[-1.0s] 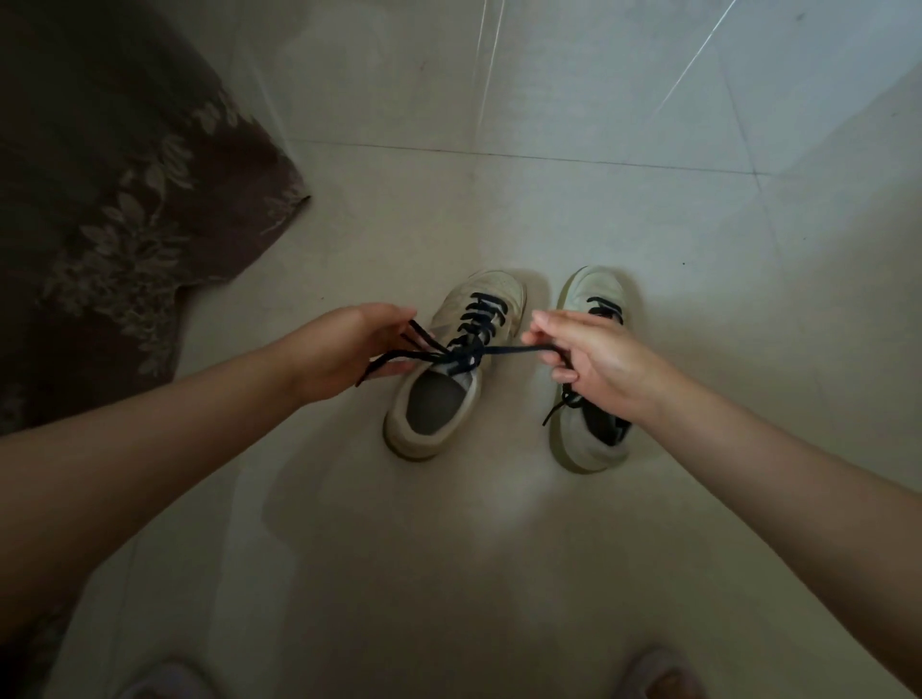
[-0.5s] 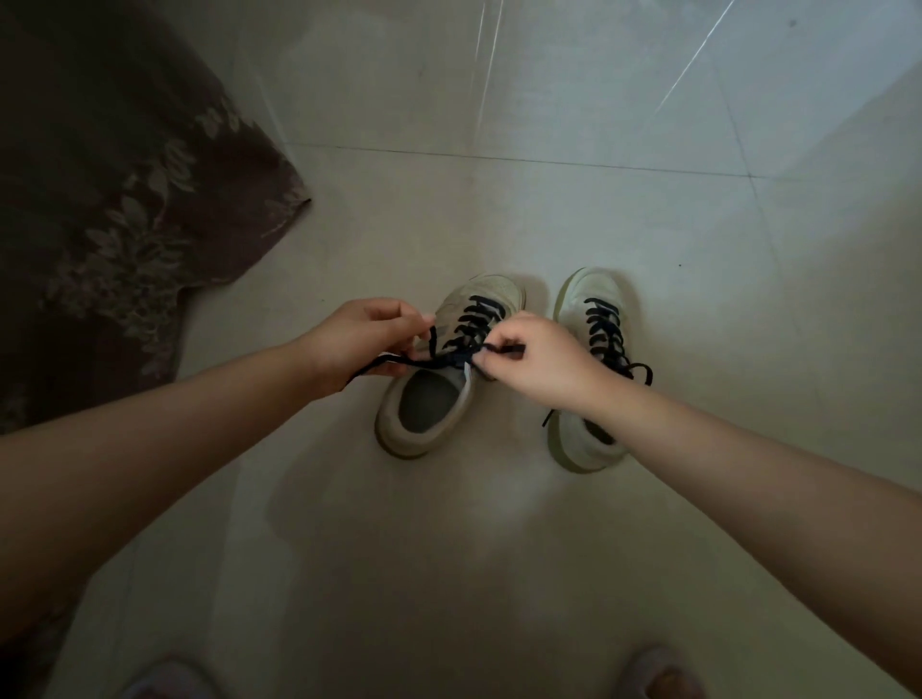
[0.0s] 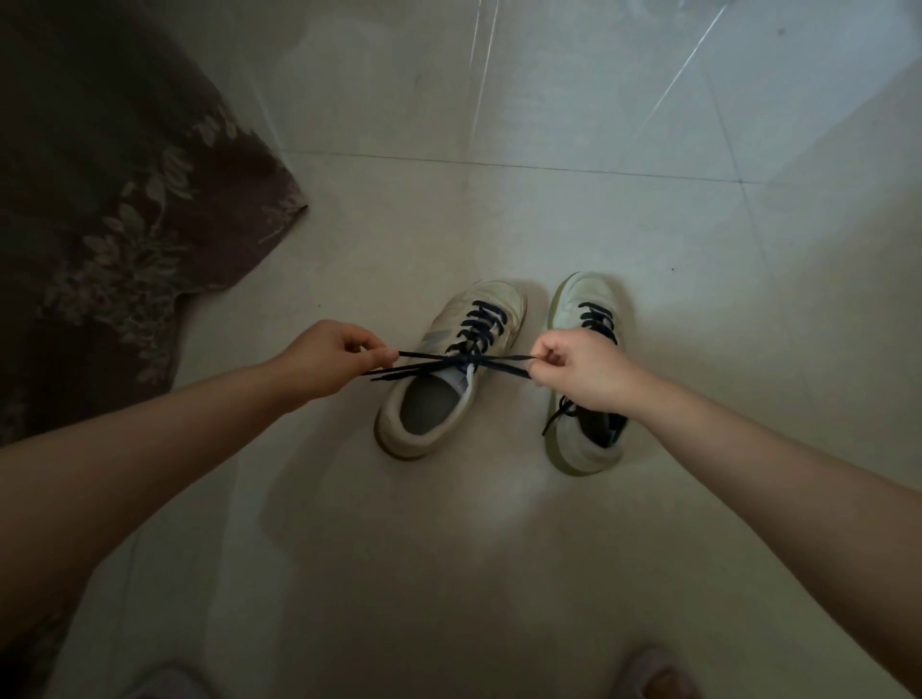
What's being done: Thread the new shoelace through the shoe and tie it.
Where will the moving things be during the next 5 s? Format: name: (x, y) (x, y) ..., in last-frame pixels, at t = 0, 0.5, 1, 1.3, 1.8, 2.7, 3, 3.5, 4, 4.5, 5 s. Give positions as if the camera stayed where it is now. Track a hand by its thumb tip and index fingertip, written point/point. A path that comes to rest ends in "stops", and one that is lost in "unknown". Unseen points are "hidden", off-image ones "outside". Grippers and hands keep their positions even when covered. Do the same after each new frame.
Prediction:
white sneaker with dark laces: (451, 368) (451, 368) (489, 353) (512, 331) (528, 268) hidden hidden hidden hidden outside outside
white sneaker with dark laces: (586, 375) (586, 375) (589, 365) (581, 341) (598, 292) hidden hidden hidden hidden outside outside
dark navy shoelace: (468, 356) (471, 353) (493, 341) (521, 325) (528, 260) hidden hidden hidden hidden outside outside
left hand: (398, 350)/(390, 365) (448, 400)/(434, 392) (466, 454)/(442, 446) (510, 464)/(498, 427) (526, 378)/(508, 375) unknown
right hand: (527, 366)/(536, 378) (463, 399)/(449, 391) (572, 480)/(582, 448) (554, 429)/(563, 429) (560, 388)/(564, 373) unknown

